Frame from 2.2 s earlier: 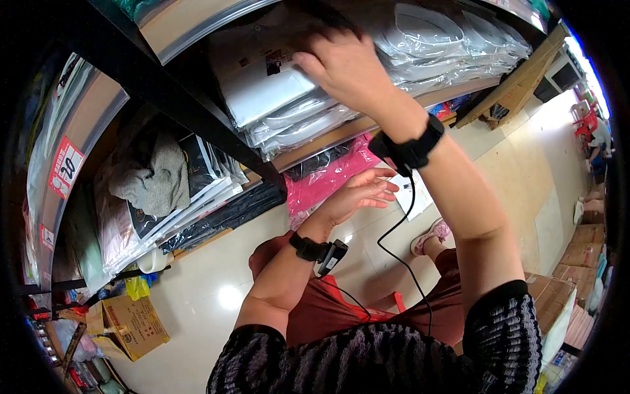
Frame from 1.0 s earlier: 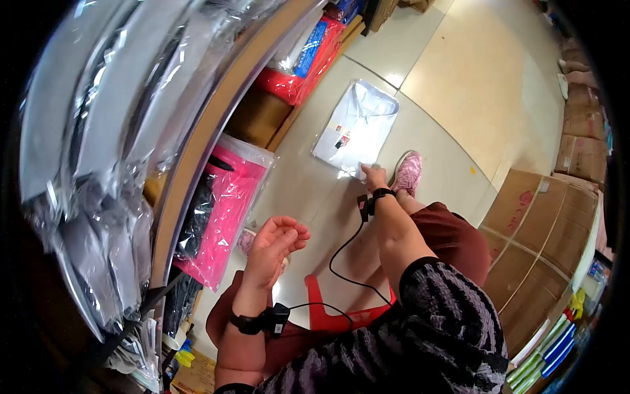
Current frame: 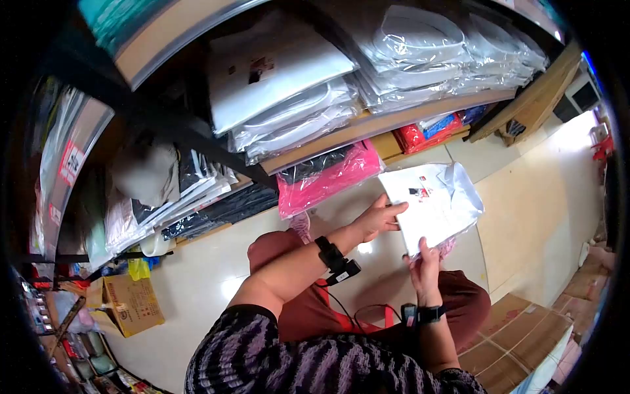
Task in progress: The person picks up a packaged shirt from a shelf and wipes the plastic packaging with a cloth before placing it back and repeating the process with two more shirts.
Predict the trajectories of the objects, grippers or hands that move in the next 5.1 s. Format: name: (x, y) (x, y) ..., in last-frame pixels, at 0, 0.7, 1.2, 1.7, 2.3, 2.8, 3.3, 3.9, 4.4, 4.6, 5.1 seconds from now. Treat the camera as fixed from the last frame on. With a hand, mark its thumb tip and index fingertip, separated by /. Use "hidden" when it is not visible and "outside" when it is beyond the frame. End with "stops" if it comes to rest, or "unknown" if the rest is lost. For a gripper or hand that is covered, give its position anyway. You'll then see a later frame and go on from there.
packaged white collared shirt: (431, 205) (446, 222) (427, 242) (387, 113) (278, 59) (270, 68) stops
left hand: (405, 204)/(402, 194) (370, 218)/(387, 188) (348, 216)/(372, 189) (325, 181)/(356, 180) (327, 187)/(350, 178) (340, 185)/(360, 176) (359, 186)/(372, 176) (376, 169)/(387, 167) (388, 181)/(393, 175) (400, 172)/(394, 156) (262, 174)/(250, 157)
right hand: (426, 238)/(419, 236) (526, 280)/(502, 251) (516, 286)/(509, 265) (508, 203)/(482, 166) (258, 50)/(260, 48) (249, 73)/(256, 111) (271, 98)/(273, 124) (291, 153)/(282, 130) (449, 137)/(443, 123) (473, 151)/(464, 141) (470, 202)/(463, 199)

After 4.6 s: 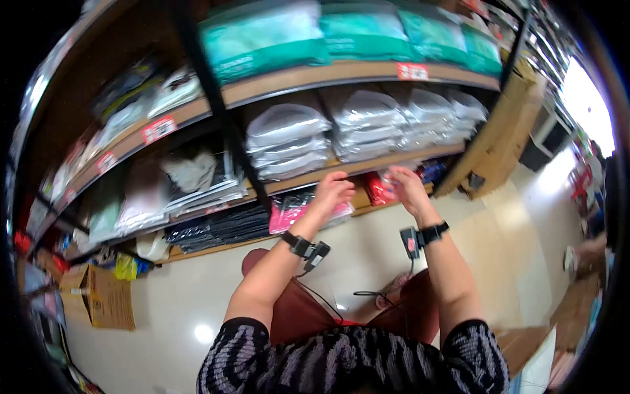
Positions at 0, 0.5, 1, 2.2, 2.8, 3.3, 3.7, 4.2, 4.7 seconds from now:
gray wiping cloth: (191, 171) (191, 171) (188, 164) (390, 243) (389, 240) (430, 226) (443, 225) (411, 237) (421, 242)
packaged white collared shirt: (368, 106) (368, 106) (368, 106) (368, 106) (368, 106) (375, 107) (379, 111) (382, 165) (380, 174)
left hand: (347, 182)/(346, 177) (275, 168)/(270, 160) (202, 172)/(193, 164) (387, 232)/(382, 220) (405, 270)/(412, 242) (376, 129)/(378, 106) (376, 116)/(375, 109) (390, 237)/(401, 224) (389, 220)/(376, 204)
right hand: (394, 171)/(391, 168) (413, 223)/(407, 222) (411, 224)/(407, 223) (401, 227)/(389, 224) (407, 237)/(394, 228) (417, 222)/(421, 211) (429, 223)/(436, 208) (421, 214)/(410, 210) (428, 222)/(416, 217)

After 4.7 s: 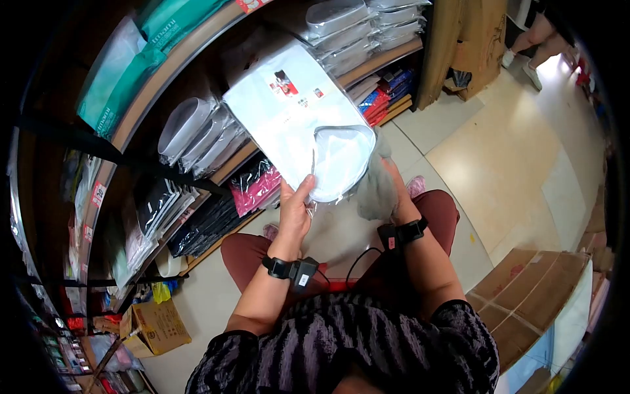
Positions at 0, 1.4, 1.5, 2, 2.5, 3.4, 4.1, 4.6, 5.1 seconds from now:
gray wiping cloth: (377, 184) (380, 178) (386, 178) (381, 164) (400, 172) (406, 173) (397, 215) (377, 233) (390, 186)
packaged white collared shirt: (300, 120) (351, 186) (353, 196) (338, 197) (363, 200) (340, 175) (355, 191) (327, 157) (309, 129)
left hand: (310, 176)/(298, 160) (334, 236)/(338, 216) (332, 244)/(338, 227) (316, 238)/(322, 211) (315, 245)/(332, 221) (314, 178)/(310, 168) (343, 169)/(343, 155) (313, 139)/(324, 139) (273, 159)/(303, 141)
right hand: (378, 156)/(364, 153) (381, 145)/(381, 137) (389, 143)/(384, 143) (375, 160)/(372, 145) (400, 138)/(379, 142) (408, 143)/(398, 139) (367, 163)/(351, 158) (343, 177)/(326, 179) (392, 155)/(387, 153)

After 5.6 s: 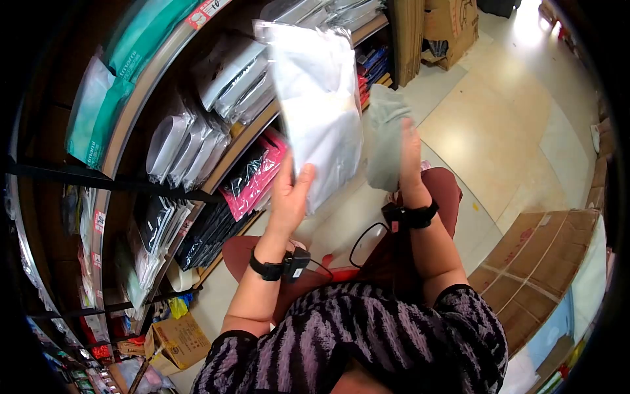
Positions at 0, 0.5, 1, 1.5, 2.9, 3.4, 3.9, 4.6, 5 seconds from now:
gray wiping cloth: (386, 138) (350, 176) (363, 174) (349, 154) (377, 180) (382, 173) (415, 126) (381, 156) (389, 143)
packaged white collared shirt: (317, 110) (339, 121) (331, 128) (336, 124) (357, 133) (347, 118) (354, 120) (396, 130) (398, 129)
left hand: (312, 165)/(305, 140) (292, 143)/(306, 135) (296, 158)/(306, 147) (303, 158)/(310, 150) (292, 165)/(291, 161) (319, 159)/(324, 154) (340, 151)/(337, 145) (381, 152)/(378, 150) (382, 156)/(374, 157)
right hand: (398, 118)/(382, 116) (338, 206)/(334, 192) (360, 161)/(355, 142) (350, 166)/(331, 146) (368, 143)/(358, 141) (376, 137)/(371, 136) (428, 99)/(422, 98) (369, 147)/(369, 150) (380, 134)/(381, 134)

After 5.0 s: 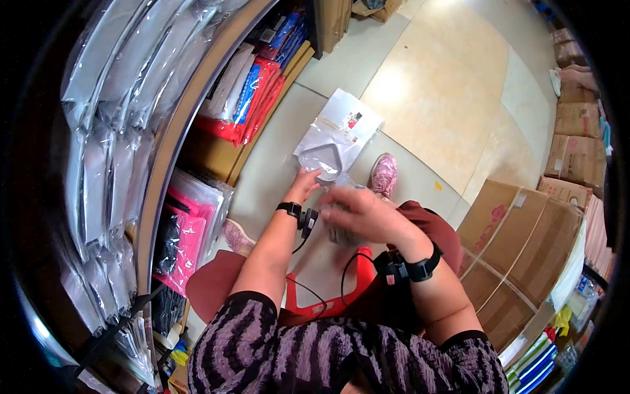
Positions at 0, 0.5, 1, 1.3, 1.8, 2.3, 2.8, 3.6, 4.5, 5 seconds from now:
gray wiping cloth: (343, 225) (337, 206) (279, 290) (285, 266) (311, 248) (309, 244) (312, 242) (306, 215) (364, 232) (355, 276)
packaged white collared shirt: (339, 136) (382, 199) stops
packaged white collared shirt: (98, 54) (98, 54) (98, 54) (98, 54) (78, 155) (68, 160) (78, 218) (264, 285) (191, 210) (161, 197)
left hand: (321, 168)/(310, 165) (320, 213)/(326, 196) (223, 285)/(236, 259) (227, 253)/(223, 228) (68, 244)/(56, 242) (45, 255)/(50, 253) (74, 318)/(54, 289) (286, 388)/(265, 379) (194, 363)/(185, 324) (206, 384)/(173, 353)
right hand: (327, 214)/(326, 205) (354, 177)/(341, 155) (327, 174)/(314, 166) (307, 262)/(275, 243) (338, 236)/(299, 209) (328, 233)/(295, 209) (331, 235)/(300, 203) (302, 255)/(299, 212) (350, 279)/(347, 206) (379, 240)/(331, 224)

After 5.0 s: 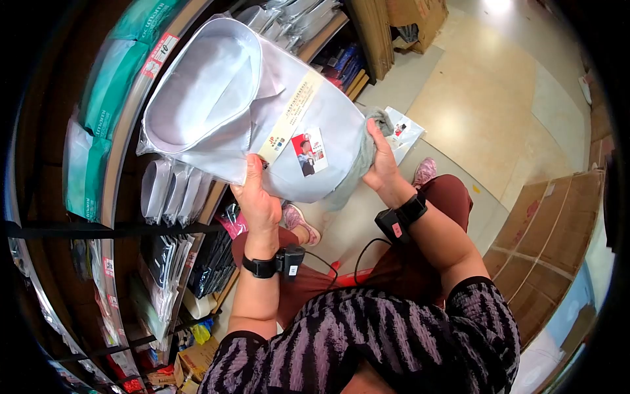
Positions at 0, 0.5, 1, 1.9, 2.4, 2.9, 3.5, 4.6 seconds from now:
gray wiping cloth: (364, 158) (336, 189) (328, 123) (394, 102) (339, 137) (328, 125) (370, 117) (370, 128)
packaged white collared shirt: (261, 113) (262, 93) (348, 198) (337, 143) (309, 140) (333, 171) (337, 177) (317, 140)
left hand: (250, 155)/(243, 139) (266, 136)/(258, 123) (340, 185)/(328, 160) (306, 168)/(274, 143) (313, 160)/(304, 135) (340, 189)/(336, 158) (277, 158)/(302, 144) (279, 144)/(297, 136)
right hand: (370, 120)/(348, 118) (326, 178)/(325, 170) (337, 151)/(343, 110) (378, 122)/(377, 100) (335, 167)/(333, 137) (336, 156)/(341, 116) (359, 117)/(360, 103) (360, 122)/(369, 113)

